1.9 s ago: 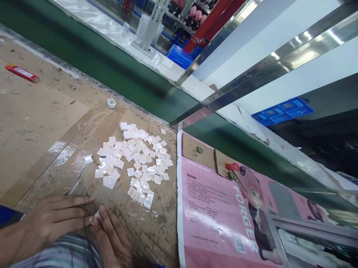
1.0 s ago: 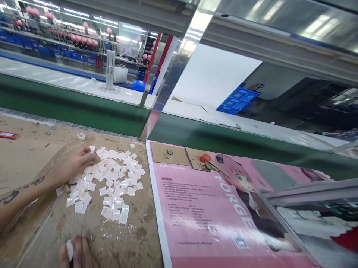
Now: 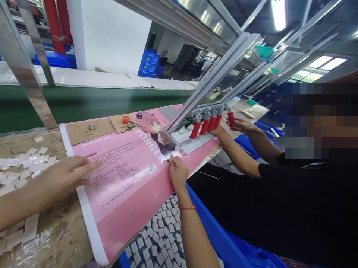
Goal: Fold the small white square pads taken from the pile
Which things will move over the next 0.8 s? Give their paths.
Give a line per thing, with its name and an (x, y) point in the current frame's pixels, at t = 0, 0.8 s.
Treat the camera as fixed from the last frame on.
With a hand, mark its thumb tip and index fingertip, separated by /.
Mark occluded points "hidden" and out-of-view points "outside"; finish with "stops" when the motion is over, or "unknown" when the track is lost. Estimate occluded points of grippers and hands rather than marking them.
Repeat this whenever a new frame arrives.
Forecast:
right hand: (168, 156)/(168, 155) (175, 159)/(171, 154)

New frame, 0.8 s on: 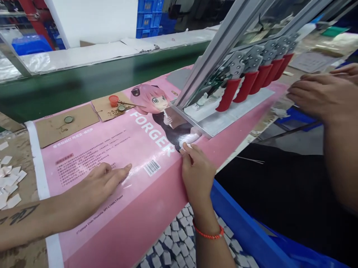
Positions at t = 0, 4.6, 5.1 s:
small white plastic housing: (185, 148) (22, 249) (22, 249)

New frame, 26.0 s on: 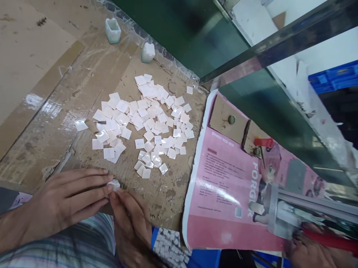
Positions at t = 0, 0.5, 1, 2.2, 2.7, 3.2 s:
white housing with yellow center: (114, 186) (110, 193) (108, 197) hidden hidden (97, 196)
left hand: (96, 195)/(109, 192) (96, 194)/(112, 195) (101, 192)/(117, 186) unknown

